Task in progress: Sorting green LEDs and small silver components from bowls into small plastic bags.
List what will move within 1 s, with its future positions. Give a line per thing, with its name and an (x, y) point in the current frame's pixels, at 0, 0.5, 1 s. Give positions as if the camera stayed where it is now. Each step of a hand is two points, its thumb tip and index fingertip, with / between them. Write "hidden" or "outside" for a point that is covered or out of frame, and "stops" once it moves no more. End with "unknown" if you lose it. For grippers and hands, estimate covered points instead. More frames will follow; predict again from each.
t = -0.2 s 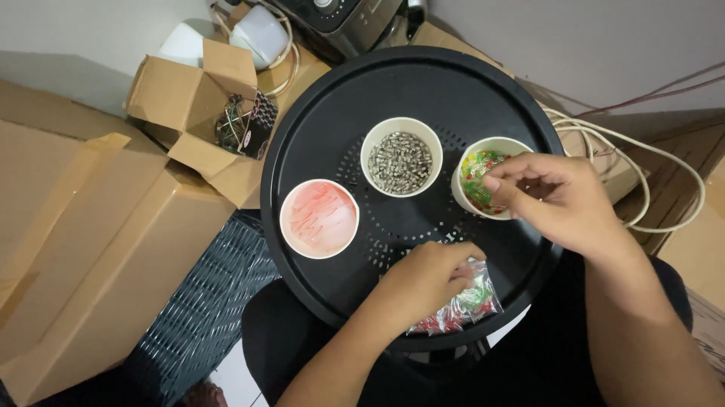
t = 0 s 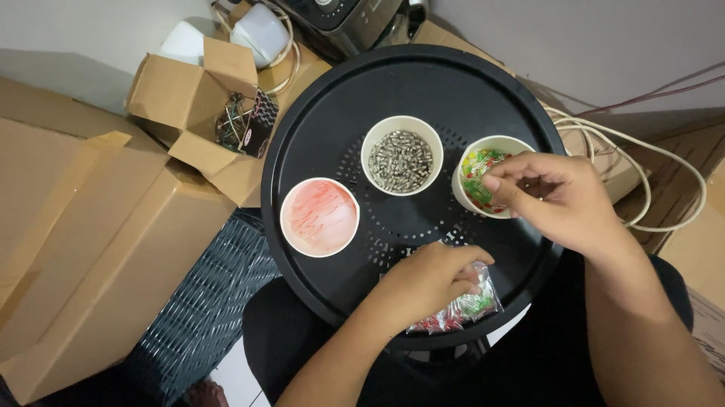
left hand: (475, 288)/(490, 266) (478, 302)/(492, 262) (482, 250)/(480, 249)

